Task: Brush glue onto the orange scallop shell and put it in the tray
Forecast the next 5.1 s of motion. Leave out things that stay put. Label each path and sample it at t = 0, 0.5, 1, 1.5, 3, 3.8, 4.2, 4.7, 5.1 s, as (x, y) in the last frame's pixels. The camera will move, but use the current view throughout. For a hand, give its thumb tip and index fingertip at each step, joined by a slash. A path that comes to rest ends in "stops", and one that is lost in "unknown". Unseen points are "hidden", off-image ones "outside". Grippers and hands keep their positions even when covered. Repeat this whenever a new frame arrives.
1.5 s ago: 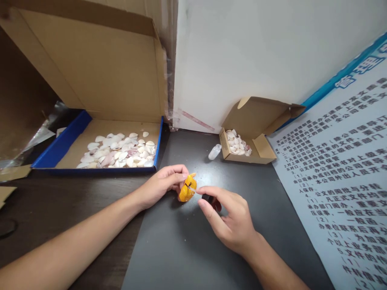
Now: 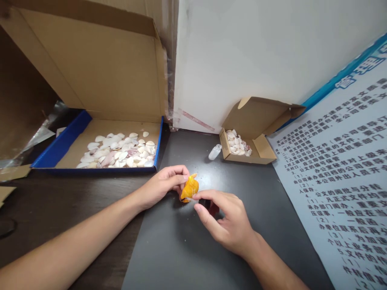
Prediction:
glue brush with black cap handle: (200, 201) (202, 201) (203, 198) (201, 202) (207, 195) (210, 191) (209, 189) (208, 192) (206, 198)
right hand: (199, 207)/(194, 202) (201, 205)/(196, 202) (201, 205)/(195, 200) (200, 206)/(193, 201) (205, 199)/(200, 197) (204, 198)/(211, 195) (204, 194)/(206, 193) (204, 196)/(202, 195) (203, 199)/(202, 203)

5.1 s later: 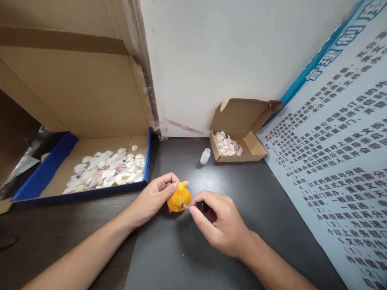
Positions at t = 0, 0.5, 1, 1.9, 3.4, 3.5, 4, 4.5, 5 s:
glue brush with black cap handle: (197, 207) (194, 211) (196, 211) (198, 205) (193, 210) (190, 221) (195, 209) stops
right hand: (193, 209)/(193, 213) (190, 214)/(188, 216) (191, 219)/(192, 226) (191, 214)/(192, 210) (191, 217)/(197, 229) (189, 222)/(199, 235) (192, 219)/(196, 230) stops

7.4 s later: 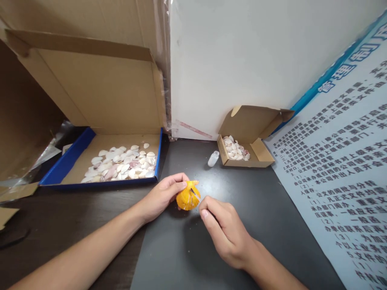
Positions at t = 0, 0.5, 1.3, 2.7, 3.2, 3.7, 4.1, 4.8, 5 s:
right hand: (204, 212)/(206, 225) (200, 214)/(202, 223) (205, 207)/(205, 210) (207, 204)/(209, 217) (204, 207)/(203, 213) (199, 214)/(200, 223) (201, 213)/(202, 222) (203, 213)/(205, 223) (200, 215)/(202, 225)

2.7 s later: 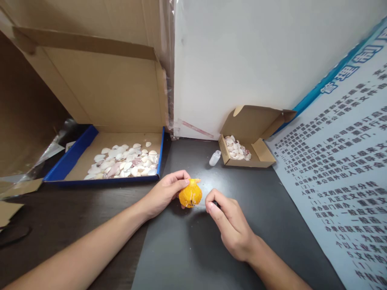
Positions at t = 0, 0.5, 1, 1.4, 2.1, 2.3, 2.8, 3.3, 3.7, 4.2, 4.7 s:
glue brush with black cap handle: (207, 205) (209, 198) (201, 210) (204, 207) (207, 206) (202, 208) (203, 209) (208, 203) (206, 206) (209, 207) (210, 204)
right hand: (209, 202)/(210, 214) (206, 205)/(205, 211) (200, 211)/(201, 220) (202, 210)/(203, 219) (205, 210)/(206, 220) (202, 213)/(203, 222) (200, 214)/(204, 223) (203, 210)/(205, 220) (203, 209)/(208, 220) (205, 209)/(212, 221) (208, 207)/(211, 220)

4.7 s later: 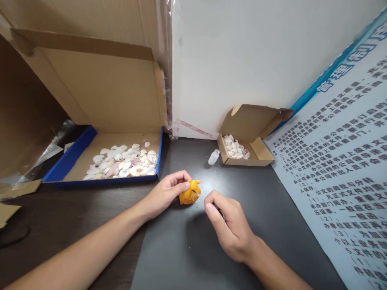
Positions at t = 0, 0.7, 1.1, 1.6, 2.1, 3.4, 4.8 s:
glue brush with black cap handle: (209, 202) (213, 201) (210, 206) (206, 208) (203, 216) (199, 224) (205, 218)
left hand: (193, 183)/(189, 187) (191, 184)/(185, 189) (194, 183)/(186, 188) (193, 183)/(185, 189) (189, 185)/(180, 189) (189, 182)/(179, 187) (194, 184)/(184, 190)
right hand: (206, 205)/(210, 218) (210, 201)/(216, 216) (205, 207)/(212, 220) (204, 220)/(208, 224) (210, 221)/(205, 232) (208, 229)/(203, 240) (211, 217)/(208, 232)

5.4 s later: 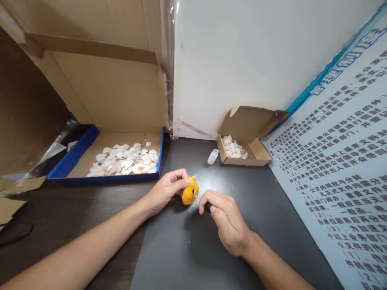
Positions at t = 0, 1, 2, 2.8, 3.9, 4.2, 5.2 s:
orange scallop shell: (190, 192) (188, 191) (184, 187) (188, 188) (187, 184) (185, 186) (190, 188)
glue brush with black cap handle: (205, 205) (204, 199) (201, 185) (210, 183) (208, 187) (206, 189) (205, 193)
left hand: (193, 179)/(186, 187) (192, 177)/(186, 183) (188, 172)/(182, 179) (192, 173)/(186, 181) (192, 176)/(187, 179) (191, 175)/(185, 180) (192, 176)/(183, 183)
right hand: (211, 208)/(204, 220) (205, 207)/(198, 207) (204, 192)/(202, 188) (216, 186)/(213, 181) (214, 193)/(210, 187) (211, 196)/(207, 190) (208, 200)/(206, 194)

